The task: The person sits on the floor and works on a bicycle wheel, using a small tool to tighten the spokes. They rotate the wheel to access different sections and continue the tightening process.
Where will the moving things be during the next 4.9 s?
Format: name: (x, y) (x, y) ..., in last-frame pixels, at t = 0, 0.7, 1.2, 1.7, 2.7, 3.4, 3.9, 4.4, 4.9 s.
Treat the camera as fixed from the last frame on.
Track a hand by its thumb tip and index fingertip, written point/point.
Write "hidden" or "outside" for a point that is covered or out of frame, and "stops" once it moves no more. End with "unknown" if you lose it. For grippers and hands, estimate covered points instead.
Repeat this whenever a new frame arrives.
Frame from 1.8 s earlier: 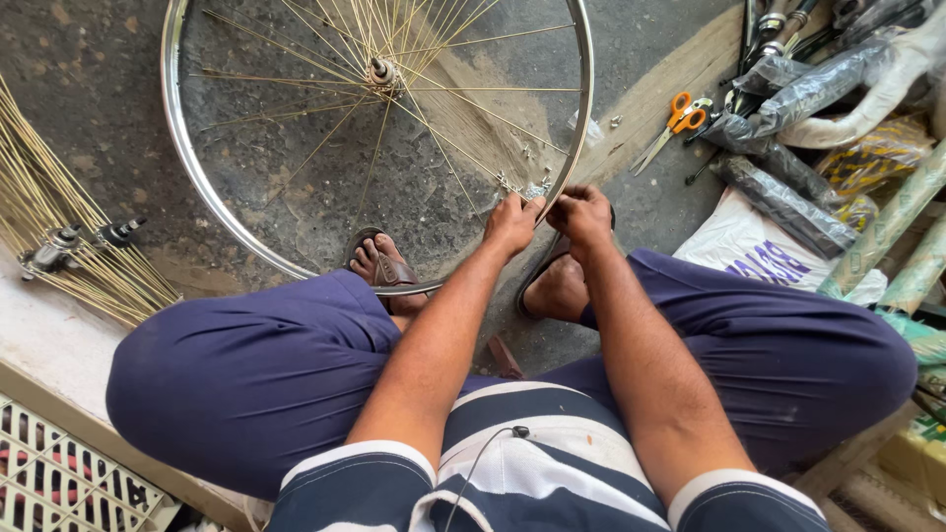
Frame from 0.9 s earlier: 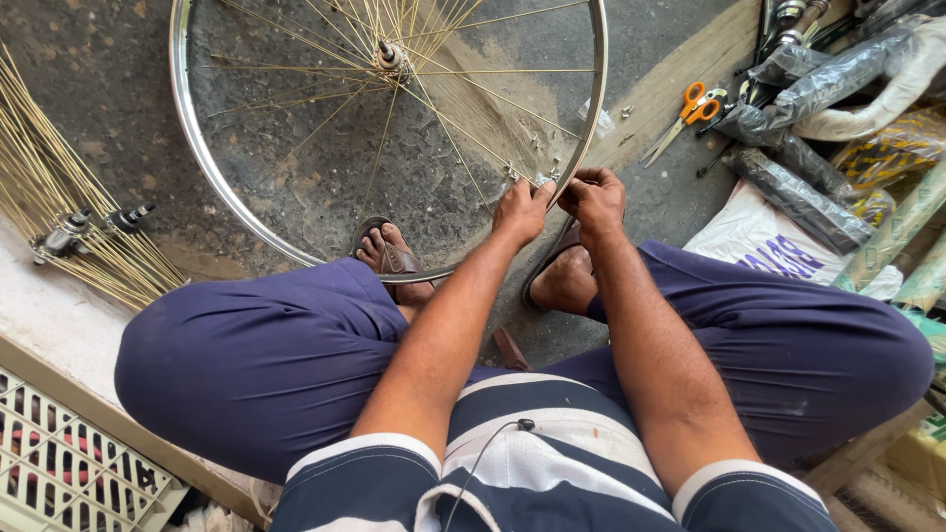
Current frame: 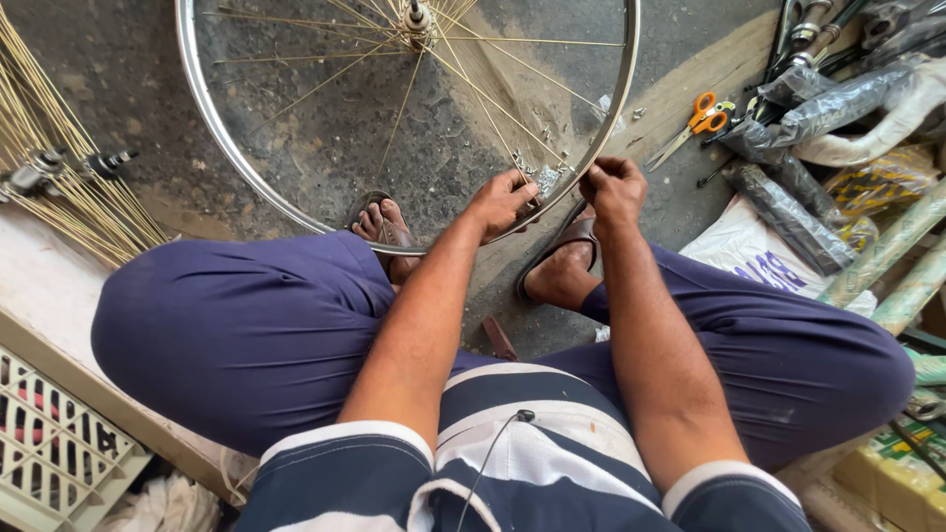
bicycle wheel with silver rim and brass spokes: (411, 37) (408, 48) (407, 45) (409, 47) (414, 23) stops
left hand: (536, 188)/(535, 193) (535, 179)/(527, 168) (535, 180)/(527, 167) (536, 182)/(531, 170) (553, 184)/(536, 166) (556, 182)/(537, 168) (555, 182)/(540, 164) (550, 179)/(526, 163) (530, 195)/(533, 191)
right hand: (592, 166)/(597, 160) (546, 210)/(563, 204) (546, 208)/(565, 206) (544, 206)/(564, 204) (550, 200)/(554, 192) stops

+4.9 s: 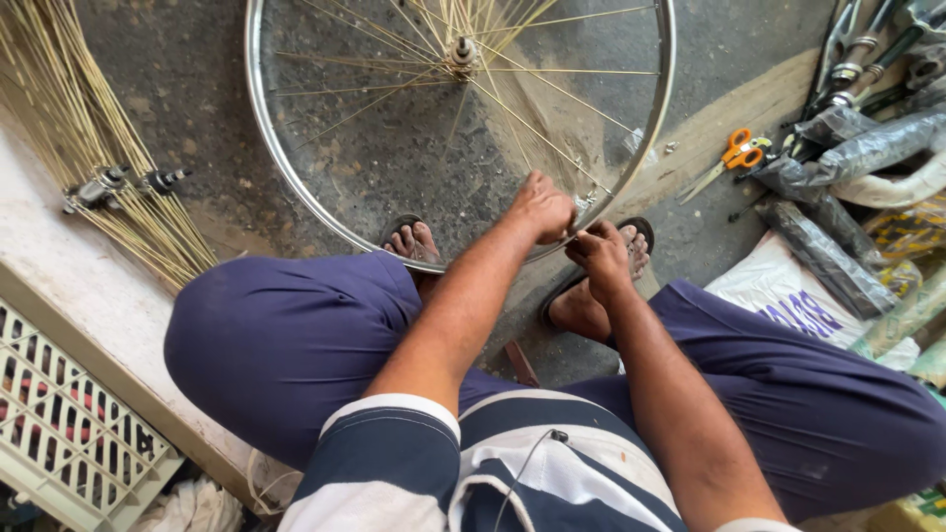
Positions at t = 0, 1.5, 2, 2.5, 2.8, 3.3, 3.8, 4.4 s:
bicycle wheel with silver rim and brass spokes: (461, 62) (462, 62) (463, 64) (465, 58) (475, 53) (480, 61) (463, 83) (460, 79)
left hand: (557, 228)/(560, 225) (577, 227)/(576, 219) (574, 229)/(580, 225) (563, 158)/(569, 164) (469, 98)/(462, 103) (428, 70)/(433, 66) (429, 110)/(424, 106) (462, 179)/(447, 172)
right hand: (580, 232)/(578, 228) (594, 227)/(595, 228) (581, 232)/(592, 221) (606, 219)/(627, 199) (571, 229)/(573, 235) (578, 230)/(580, 238) (585, 234)/(586, 245) (574, 228)/(580, 239)

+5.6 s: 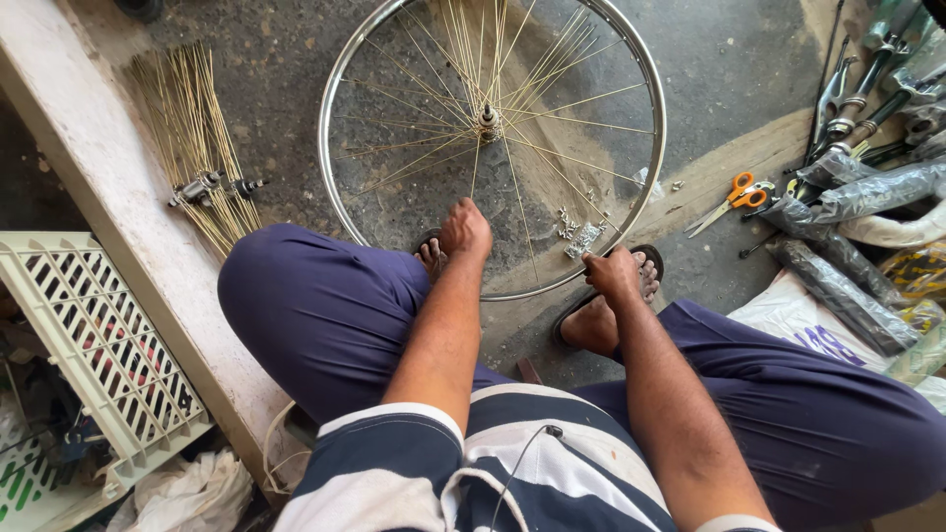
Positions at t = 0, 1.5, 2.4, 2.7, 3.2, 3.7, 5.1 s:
bicycle wheel with silver rim and brass spokes: (491, 126) (480, 133) (478, 149) stops
left hand: (470, 214)/(463, 208) (565, 263)/(565, 274) (583, 256)/(582, 269) (586, 254)/(584, 266) (587, 253)/(582, 264) (587, 252)/(582, 266) (585, 252)/(579, 248)
right hand: (586, 255)/(595, 264) (562, 273)/(562, 251) (621, 263)/(629, 262) (602, 282)/(602, 274) (591, 279)/(607, 273) (596, 271)/(610, 269) (592, 272)/(592, 263)

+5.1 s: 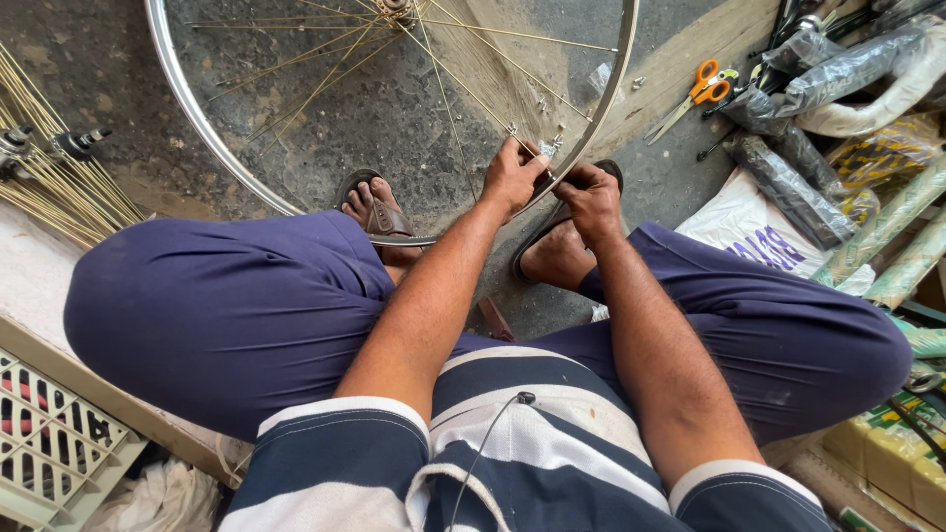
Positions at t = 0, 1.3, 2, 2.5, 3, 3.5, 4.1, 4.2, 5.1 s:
bicycle wheel with silver rim and brass spokes: (393, 21) (395, 15) (392, 3) (393, 14) (389, 8) (392, 7) (390, 6) (390, 3) outside
left hand: (544, 158)/(536, 153) (508, 122)/(487, 113) (416, 76)/(429, 82) (538, 144)/(534, 142) (537, 144)/(527, 141) (540, 143)/(533, 141) (553, 126)/(528, 122) (553, 136)/(528, 117) (534, 137)/(543, 130)
right hand: (554, 185)/(553, 173) (556, 179)/(555, 171) (555, 177)/(554, 167) (561, 178)/(561, 167) (563, 176)/(563, 164) (565, 172)/(566, 162) (563, 168)/(563, 159) (563, 166)/(564, 158) (576, 149)/(569, 140)

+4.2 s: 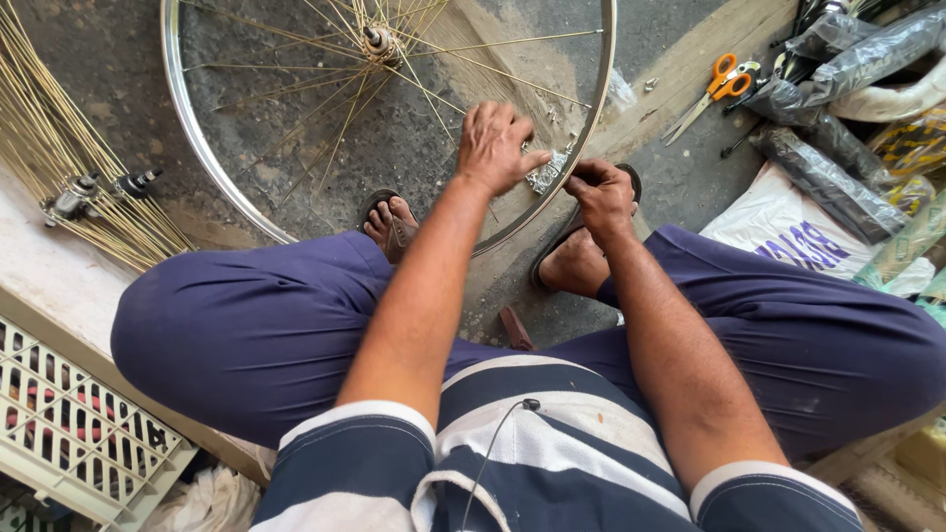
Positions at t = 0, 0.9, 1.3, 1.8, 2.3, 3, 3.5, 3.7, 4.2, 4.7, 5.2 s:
bicycle wheel with silver rim and brass spokes: (384, 49) (374, 39) (381, 21) outside outside outside (377, 2) (383, 7) (386, 24) (371, 31) (366, 35)
left hand: (549, 149)/(525, 135) (535, 152)/(545, 145) (533, 151)/(542, 142) outside (89, 14)/outside (111, 14)/(79, 0) outside outside outside outside outside
right hand: (566, 177)/(566, 169) (579, 159)/(571, 151) (575, 148)/(551, 144) (566, 118)/(547, 118) (572, 127)/(552, 133) (577, 125)/(557, 135) (575, 126)/(557, 134) (574, 130)/(554, 135) (579, 130)/(556, 143) (574, 142)/(554, 150) (569, 152)/(552, 161)

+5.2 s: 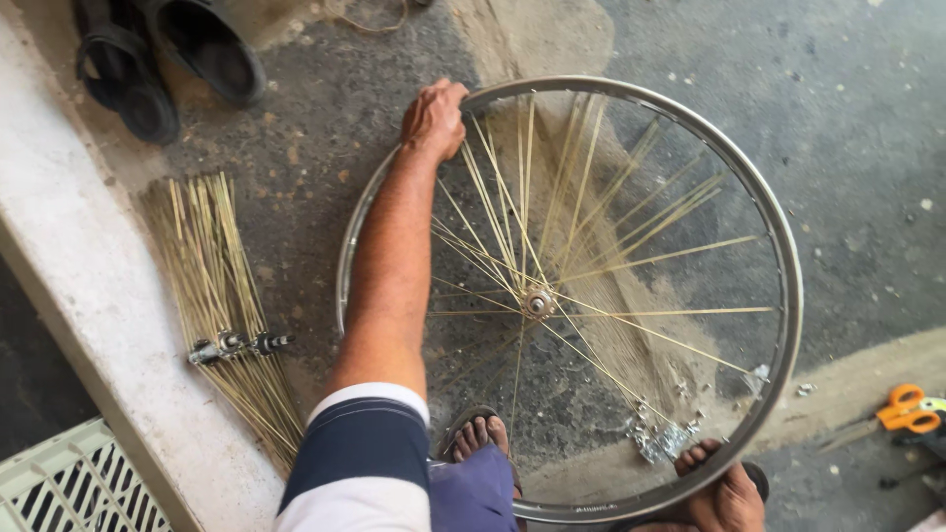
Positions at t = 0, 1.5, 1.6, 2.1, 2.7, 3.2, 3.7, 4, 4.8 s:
bicycle wheel with silver rim and brass spokes: (560, 301) (545, 307) stops
left hand: (450, 112)/(462, 96) (670, 416)/(685, 414) (668, 415)/(683, 414) (671, 416)/(684, 412) (669, 416)/(684, 415) (681, 426)/(680, 417) (681, 417)/(675, 417) (682, 420)/(679, 414) (684, 422)/(683, 414)
right hand: (729, 442)/(707, 444) (678, 438)/(696, 416) (680, 437)/(697, 416) (677, 436)/(693, 414) (680, 441)/(693, 418) (674, 449)/(692, 422) stops

